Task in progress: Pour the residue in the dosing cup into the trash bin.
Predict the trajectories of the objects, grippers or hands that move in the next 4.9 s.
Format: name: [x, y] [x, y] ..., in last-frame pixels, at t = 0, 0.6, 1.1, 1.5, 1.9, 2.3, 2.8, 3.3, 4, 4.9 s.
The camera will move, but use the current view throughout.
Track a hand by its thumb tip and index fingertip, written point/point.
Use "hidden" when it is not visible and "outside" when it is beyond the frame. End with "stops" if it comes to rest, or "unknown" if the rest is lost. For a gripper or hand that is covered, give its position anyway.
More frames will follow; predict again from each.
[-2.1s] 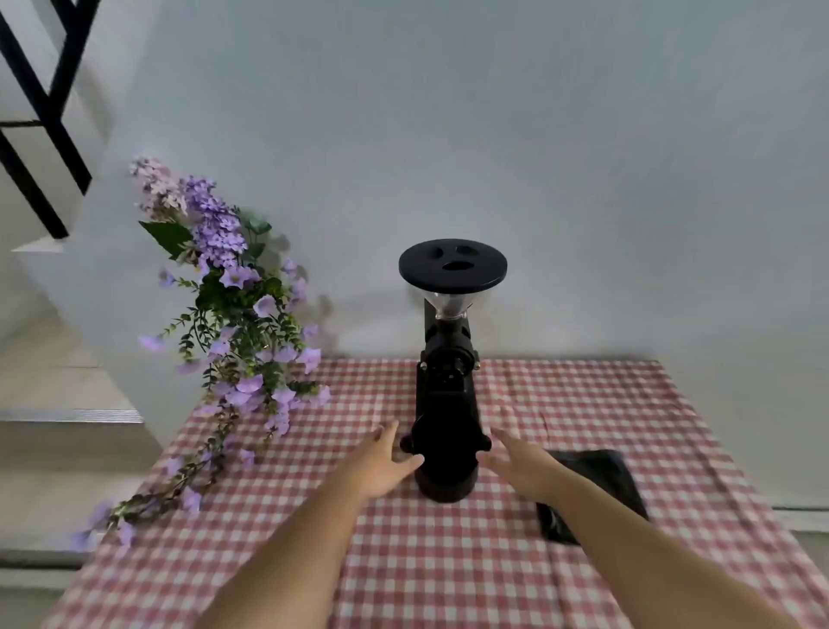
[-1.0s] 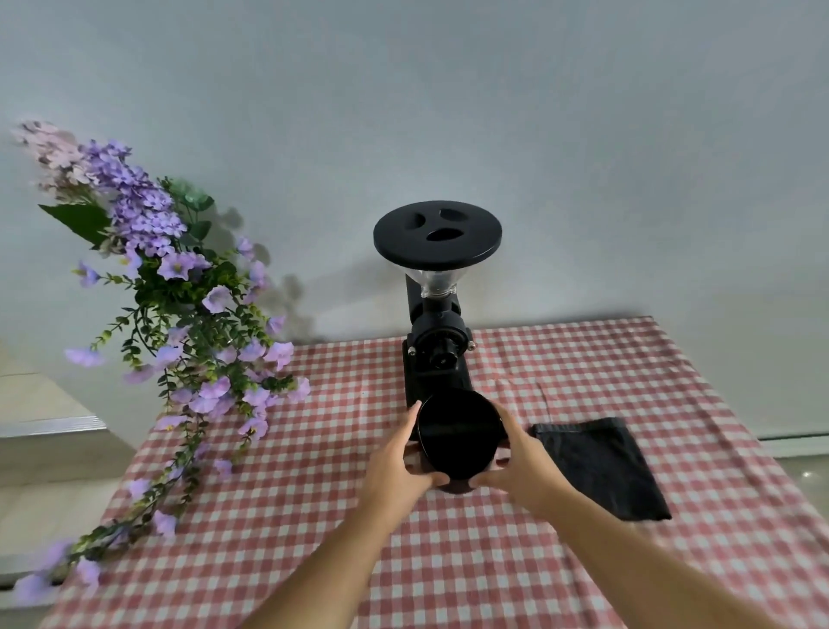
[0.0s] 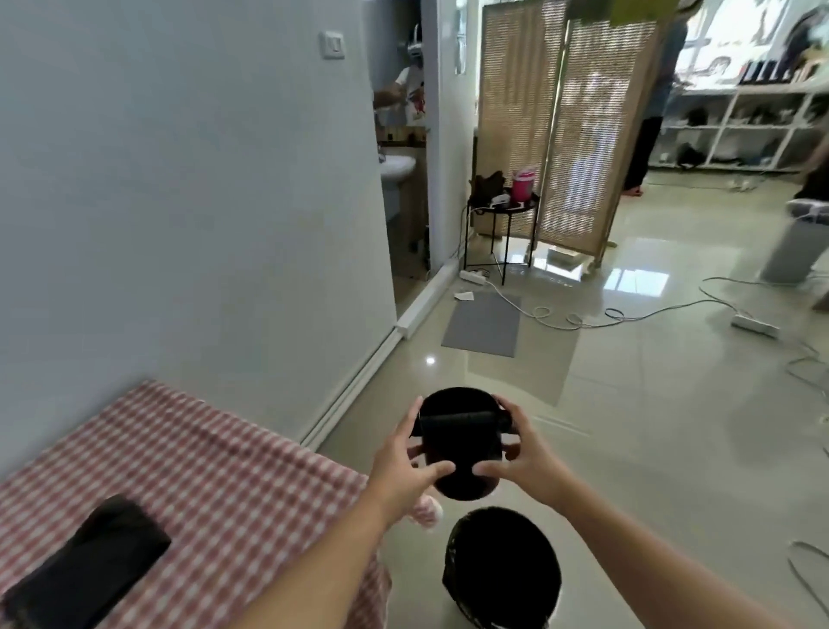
black dosing cup: [460, 441] [541, 507] [513, 564] [509, 556] [513, 546] [516, 540] [516, 546] [511, 542] [515, 472] outside
left hand: [454, 468]/[423, 395] [541, 507]/[515, 462] [507, 556]/[490, 531] [502, 538]/[485, 534] [508, 523]/[489, 529] [511, 513]/[491, 516] [511, 518]/[490, 520] [511, 529]/[485, 523] [519, 507]/[488, 439] outside
right hand: [474, 474]/[484, 401] [539, 516]/[570, 481] [514, 560]/[544, 546] [512, 538]/[538, 542] [515, 514]/[537, 539] [524, 518]/[540, 532] [525, 522]/[538, 534] [519, 526]/[535, 529] [530, 502]/[541, 443] [26, 576]/[10, 465]

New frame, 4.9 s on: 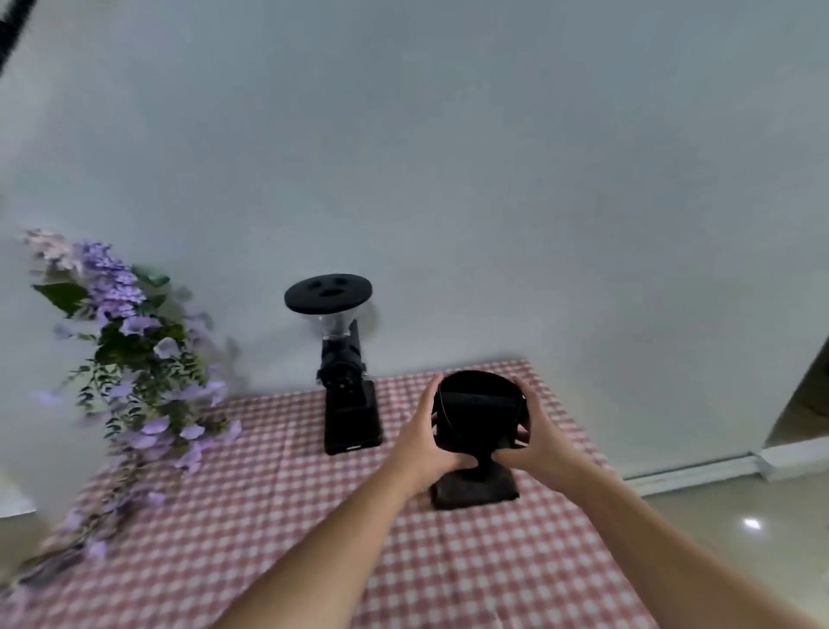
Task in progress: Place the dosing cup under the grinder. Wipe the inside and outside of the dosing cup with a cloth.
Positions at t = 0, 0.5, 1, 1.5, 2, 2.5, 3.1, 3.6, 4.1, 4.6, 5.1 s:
black dosing cup: [479, 415] [337, 444] [349, 464] [349, 466] [355, 461] [355, 461] [355, 461] [358, 469] [342, 491] stops
dark gray cloth: [474, 486] [474, 486] [474, 486] [474, 486] [474, 486] [465, 474] [470, 439] [407, 412] [356, 447] [369, 447] [368, 450]
left hand: [481, 463]/[444, 374] [341, 475]/[306, 409] [355, 496]/[316, 437] [349, 500]/[315, 440] [452, 453]/[444, 421] [451, 467]/[422, 456] [453, 447]/[449, 446] [355, 437]/[343, 421] [346, 498]/[322, 456] [340, 491]/[322, 442] [339, 489]/[321, 441]
right hand: [494, 458]/[509, 383] [351, 469]/[362, 403] [364, 496]/[370, 432] [367, 496]/[372, 425] [470, 457]/[477, 423] [488, 457]/[504, 444] [478, 404]/[475, 399] [404, 382]/[402, 375] [325, 469]/[332, 463] [353, 489]/[344, 466] [365, 512]/[342, 486]

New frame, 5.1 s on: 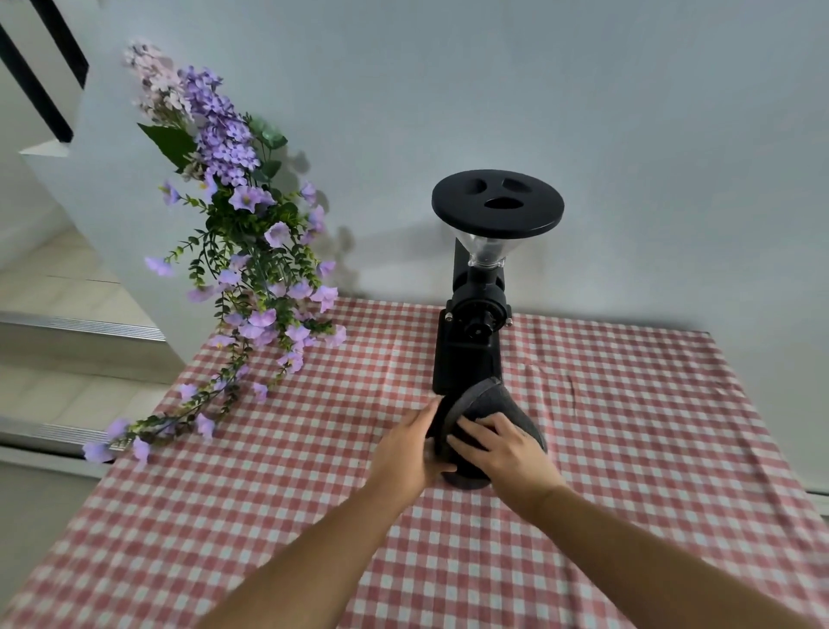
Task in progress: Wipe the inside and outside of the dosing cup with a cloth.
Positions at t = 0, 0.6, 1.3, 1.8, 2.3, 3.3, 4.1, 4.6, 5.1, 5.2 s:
black dosing cup: [460, 454] [459, 450] [460, 449] [454, 445] [469, 436] [459, 437] [471, 435] [467, 436] [473, 431] [473, 431]
dark gray cloth: [488, 410] [487, 408] [507, 403] [502, 409] [506, 418] [499, 421] [497, 382] [515, 477] [486, 516] [489, 497]
left hand: [455, 457]/[440, 391] [456, 450]/[439, 396] [459, 454]/[438, 390] [452, 452]/[438, 389] [461, 452]/[439, 386] [456, 445]/[438, 383] [466, 447]/[441, 386] [475, 460]/[434, 400] [472, 459]/[444, 387] [466, 454]/[447, 390]
right hand: [482, 494]/[459, 455] [460, 446]/[442, 409] [472, 439]/[451, 411] [458, 444]/[443, 406] [526, 428]/[499, 404] [507, 509]/[477, 464] [498, 416]/[490, 402] [523, 427]/[497, 417] [489, 464]/[466, 462] [502, 453]/[476, 465]

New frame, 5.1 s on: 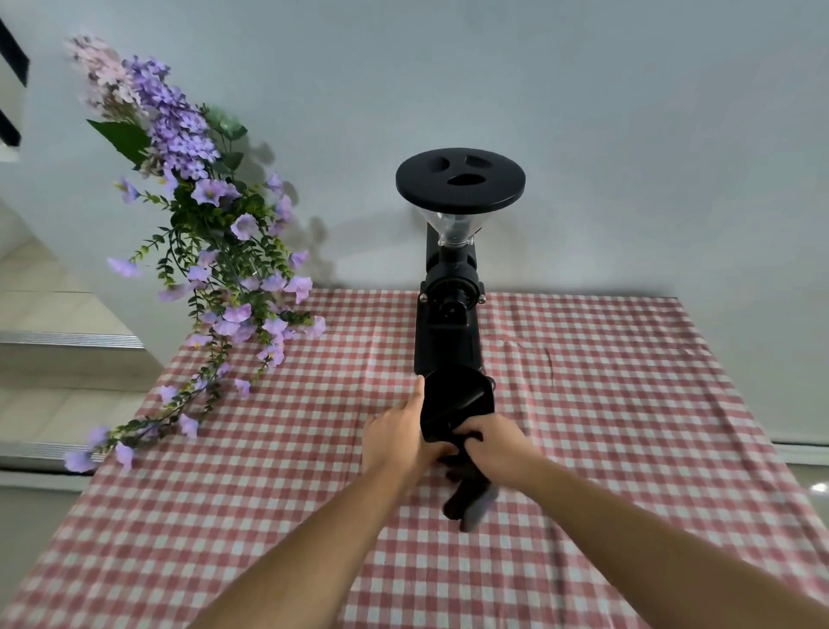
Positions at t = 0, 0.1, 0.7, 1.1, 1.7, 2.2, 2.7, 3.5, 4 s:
dark gray cloth: [471, 486] [473, 467] [492, 496] [488, 395] [474, 446] [476, 421] [490, 388] [448, 404] [445, 405]
left hand: [455, 433]/[424, 367] [449, 429]/[427, 369] [440, 429]/[419, 364] [453, 433]/[419, 365] [444, 423]/[423, 365] [453, 429]/[420, 363] [453, 430]/[427, 366] [455, 428]/[432, 379] [453, 424]/[435, 382]
right hand: [471, 436]/[450, 437] [482, 425]/[458, 438] [479, 450]/[450, 436] [490, 431]/[472, 392] [496, 417]/[486, 416] [475, 439]/[485, 380] [495, 402]/[489, 362] [447, 405]/[436, 385] [449, 407]/[431, 386]

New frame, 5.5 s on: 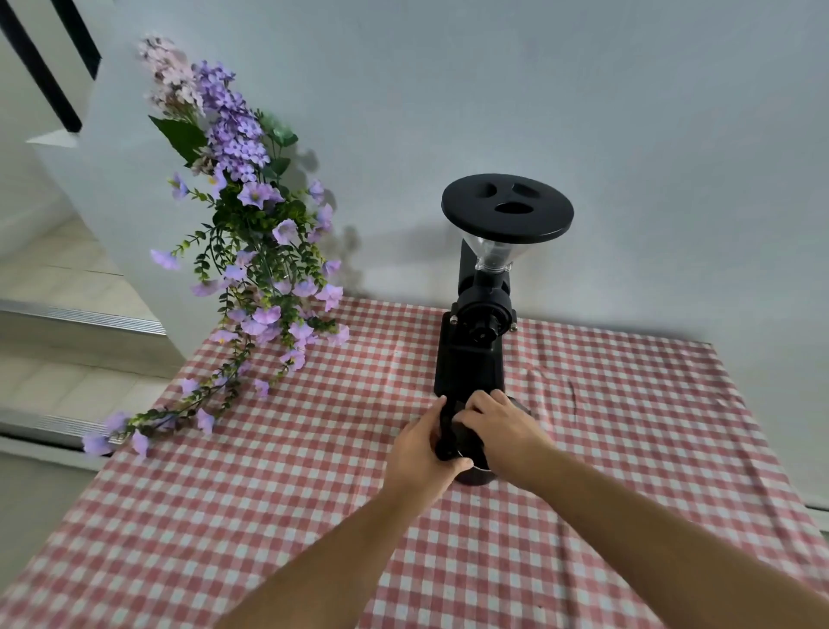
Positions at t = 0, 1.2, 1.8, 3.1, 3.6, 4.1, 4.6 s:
black dosing cup: [469, 446] [474, 452] [466, 454] [475, 432] [480, 433] [470, 431] [478, 432]
dark gray cloth: [461, 425] [454, 408] [450, 421] [520, 487] [536, 479] [464, 430] [545, 440]
left hand: [474, 457]/[450, 396] [466, 449]/[449, 411] [462, 445]/[452, 411] [467, 449]/[454, 405] [474, 456]/[457, 417] [465, 447]/[446, 411] [467, 451]/[446, 393]
right hand: [475, 438]/[449, 410] [450, 409]/[456, 388] [469, 413]/[443, 393] [530, 467]/[503, 436] [551, 472]/[517, 449] [470, 453]/[447, 416] [569, 434]/[535, 401]

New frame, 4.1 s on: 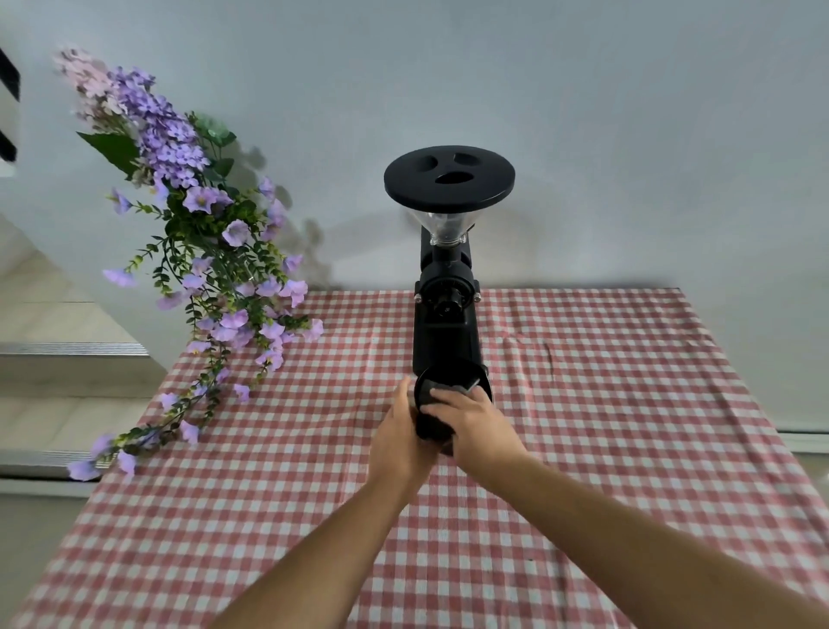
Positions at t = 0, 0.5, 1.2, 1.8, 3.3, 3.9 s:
black dosing cup: [447, 403] [455, 403] [460, 400] [459, 397] [469, 412] [467, 424]
dark gray cloth: [439, 403] [518, 401] [496, 454] [505, 421] [504, 426] [506, 412]
left hand: [443, 419]/[421, 388] [446, 423]/[420, 371] [480, 436]/[421, 353] [476, 430]/[428, 347] [508, 429]/[429, 361] [497, 444]/[445, 363]
right hand: [447, 425]/[421, 392] [540, 393]/[504, 366] [509, 445]/[499, 419] [517, 414]/[507, 400] [504, 404]/[496, 399] [507, 389]/[496, 388]

